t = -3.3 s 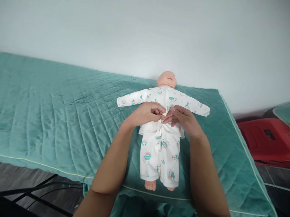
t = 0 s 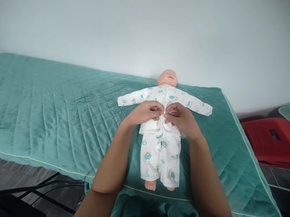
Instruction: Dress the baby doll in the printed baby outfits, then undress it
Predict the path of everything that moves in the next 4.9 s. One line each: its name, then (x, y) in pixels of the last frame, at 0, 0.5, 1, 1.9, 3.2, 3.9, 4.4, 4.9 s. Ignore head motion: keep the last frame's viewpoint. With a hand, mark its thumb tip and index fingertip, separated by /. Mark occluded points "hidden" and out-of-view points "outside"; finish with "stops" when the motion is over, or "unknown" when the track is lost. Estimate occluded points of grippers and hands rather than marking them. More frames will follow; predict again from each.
left hand: (163, 114)/(163, 115) (162, 115)/(162, 116) (162, 114)/(162, 114) (166, 115)/(167, 110) (148, 123)/(149, 122) (140, 142)/(142, 141) (144, 179)/(146, 180) (152, 192)/(155, 185)
right hand: (164, 115)/(167, 112) (164, 114)/(167, 111) (164, 112)/(166, 112) (175, 105)/(178, 95) (163, 126)/(165, 109) (161, 182)/(161, 177) (163, 187)/(159, 188) (175, 192)/(174, 183)

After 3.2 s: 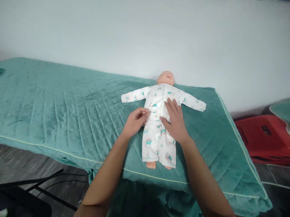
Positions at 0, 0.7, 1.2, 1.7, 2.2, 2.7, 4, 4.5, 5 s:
left hand: (148, 115)/(149, 114) (141, 132)/(143, 131) (145, 161)/(146, 163) (151, 169)/(154, 163) (157, 166)/(159, 164) (127, 108)/(124, 97) (37, 136)/(37, 135) unknown
right hand: (161, 118)/(162, 103) (160, 163)/(159, 159) (161, 166)/(157, 167) (172, 171)/(170, 162) (178, 171)/(175, 173) (194, 121)/(199, 114) (198, 127)/(203, 119) (205, 151)/(206, 138) (209, 169)/(209, 152)

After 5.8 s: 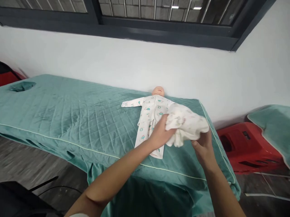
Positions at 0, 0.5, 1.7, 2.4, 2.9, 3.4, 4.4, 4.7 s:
crumpled cream baby garment: (186, 124) (196, 131) (194, 133) stops
left hand: (175, 128)/(174, 119) (153, 113)/(155, 107) (154, 97)/(157, 96) stops
right hand: (191, 136)/(200, 120) (191, 129)/(198, 122) (157, 98)/(157, 96) stops

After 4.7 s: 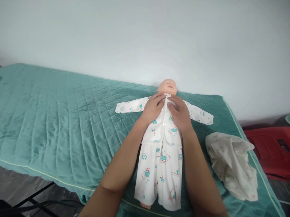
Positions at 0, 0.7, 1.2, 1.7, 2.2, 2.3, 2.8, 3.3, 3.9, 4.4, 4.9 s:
right hand: (169, 104)/(166, 99) (168, 104)/(165, 100) (170, 102)/(165, 100) (170, 103)/(166, 100) (169, 103)/(165, 99) (169, 103)/(166, 99) (170, 103)/(167, 99) (169, 103)/(165, 100) (171, 103)/(170, 94) (171, 104)/(169, 97) (171, 104)/(168, 98)

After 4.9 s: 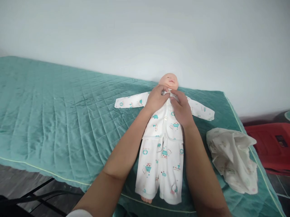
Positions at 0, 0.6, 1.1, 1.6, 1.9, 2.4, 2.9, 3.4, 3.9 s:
left hand: (168, 94)/(168, 93) (168, 92)/(167, 93) (167, 95)/(168, 99) (166, 106)/(169, 104) (166, 106)/(169, 104) (167, 106)/(169, 103) (167, 106)/(167, 105) (165, 103)/(162, 107) (167, 123)/(168, 119)
right hand: (172, 98)/(169, 92) (171, 98)/(167, 91) (173, 99)/(169, 91) (171, 107)/(175, 96) (169, 107)/(174, 96) (169, 105)/(173, 96) (168, 105)/(173, 95) (171, 107)/(166, 103) (176, 112)/(172, 114)

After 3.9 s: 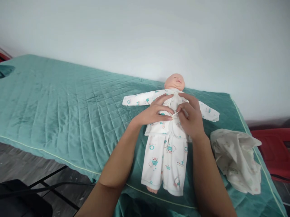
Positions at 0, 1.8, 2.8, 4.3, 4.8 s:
baby doll: (169, 124) (169, 124) (169, 124) (172, 127) (178, 124)
white printed baby shirt: (172, 112) (171, 108) (171, 107) (149, 114) (151, 114)
white printed baby pants: (165, 162) (165, 162) (165, 162) (170, 149) (172, 149)
left hand: (173, 120)/(173, 117) (154, 94)/(152, 95) (154, 94)/(155, 91) (144, 93)/(146, 94) (140, 99)/(143, 95)
right hand: (181, 110)/(178, 112) (199, 103)/(191, 103) (192, 103)/(187, 95) (151, 99)/(148, 95) (162, 92)/(159, 89)

